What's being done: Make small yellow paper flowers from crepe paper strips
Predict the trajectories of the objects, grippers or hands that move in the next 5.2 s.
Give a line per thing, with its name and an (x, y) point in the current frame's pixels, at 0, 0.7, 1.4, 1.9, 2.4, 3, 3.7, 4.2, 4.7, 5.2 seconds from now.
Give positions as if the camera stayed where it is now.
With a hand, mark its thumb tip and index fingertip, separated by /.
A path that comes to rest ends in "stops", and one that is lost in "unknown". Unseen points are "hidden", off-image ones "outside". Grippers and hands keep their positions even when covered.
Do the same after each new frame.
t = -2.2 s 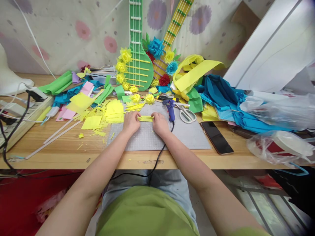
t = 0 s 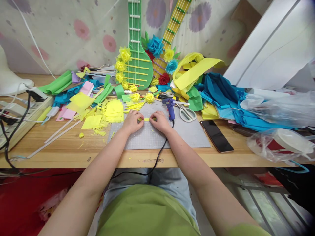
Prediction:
left hand: (142, 120)/(144, 120) (141, 119)/(143, 119) (146, 118)/(142, 117) (146, 119)/(147, 118) (146, 119)/(145, 117) (145, 119)/(141, 115) (145, 116)/(141, 113) (137, 117)/(136, 114) (141, 116)/(139, 113) (139, 116)/(137, 115)
right hand: (150, 119)/(150, 120) (151, 118)/(150, 119) (149, 118)/(150, 119) (155, 117)/(153, 115) stops

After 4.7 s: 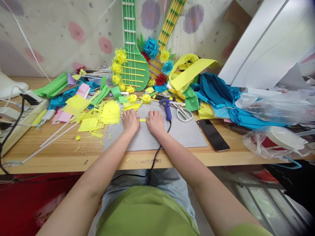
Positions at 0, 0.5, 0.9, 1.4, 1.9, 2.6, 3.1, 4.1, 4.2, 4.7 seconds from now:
narrow folded yellow crepe paper strip: (143, 120) (143, 121) (144, 120) (145, 120) (142, 114) (130, 108) stops
left hand: (138, 117)/(136, 115) (136, 118)/(134, 116) (137, 116)/(137, 116) (141, 121)/(138, 120) (136, 117)/(136, 116) (121, 111)/(123, 107) (112, 115)/(112, 106) (113, 111)/(115, 108) (117, 112)/(117, 109) (117, 112)/(115, 110)
right hand: (147, 118)/(149, 115) (153, 117)/(150, 115) (157, 119)/(151, 115) stops

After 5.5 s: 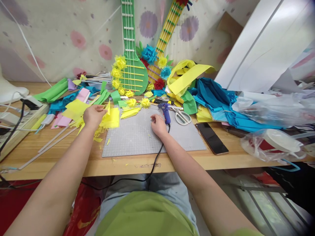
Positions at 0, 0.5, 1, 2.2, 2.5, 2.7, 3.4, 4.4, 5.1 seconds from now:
yellow crepe paper piece: (108, 109) (109, 107) (101, 100) (142, 124) stops
left hand: (107, 111)/(103, 108) (104, 109)/(105, 101) (96, 100)/(88, 91) (137, 126)/(140, 123) (134, 124)/(134, 116) (134, 124)/(132, 115) (132, 121)/(128, 111) (131, 121)/(133, 120) (139, 123)/(134, 120)
right hand: (155, 123)/(151, 118) (155, 123)/(151, 118) (155, 123)/(151, 118) (148, 125)/(145, 123) (149, 124)/(148, 124) (149, 124)/(148, 122) (148, 121)/(148, 116) (148, 120)/(148, 118) (142, 123)/(148, 120)

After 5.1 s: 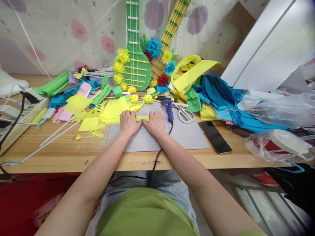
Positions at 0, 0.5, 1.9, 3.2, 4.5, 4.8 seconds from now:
left hand: (141, 119)/(136, 117) (140, 120)/(135, 117) (138, 121)/(137, 115) (138, 122)/(140, 122) stops
right hand: (144, 119)/(150, 116) (152, 117)/(149, 114) (147, 120)/(145, 115) (150, 121)/(146, 119) (147, 120)/(149, 121) (147, 120)/(149, 121)

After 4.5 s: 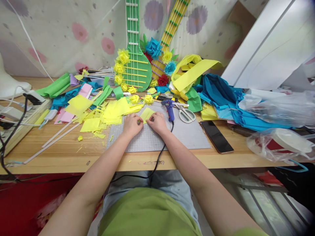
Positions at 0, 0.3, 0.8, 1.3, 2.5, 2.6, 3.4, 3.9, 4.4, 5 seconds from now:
left hand: (141, 122)/(142, 123) (142, 121)/(142, 123) (144, 122)/(145, 121) (144, 122)/(144, 121) (140, 123)/(142, 119) (141, 122)/(142, 122) (139, 123)/(145, 116) (137, 120)/(145, 116) (145, 125)/(146, 126) (143, 122)/(144, 118)
right hand: (148, 120)/(149, 122) (148, 120)/(150, 121) (148, 120)/(150, 121) (153, 120)/(150, 117) (152, 122)/(148, 123) (151, 122)/(148, 122) (151, 117)/(154, 110) (150, 117)/(152, 110) (150, 120)/(150, 113) (150, 123)/(147, 116)

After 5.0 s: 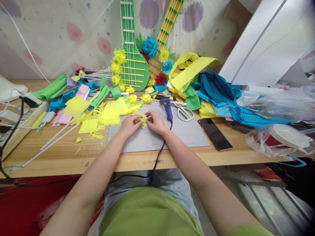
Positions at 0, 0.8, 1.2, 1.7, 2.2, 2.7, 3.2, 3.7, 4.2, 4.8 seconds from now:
right hand: (149, 123)/(145, 116) (148, 124)/(145, 117) (149, 123)/(145, 117) (149, 123)/(145, 118) (151, 122)/(145, 117) (148, 122)/(145, 117) (148, 123)/(144, 119) (149, 124)/(142, 120) (155, 120)/(151, 112) (154, 121)/(149, 116)

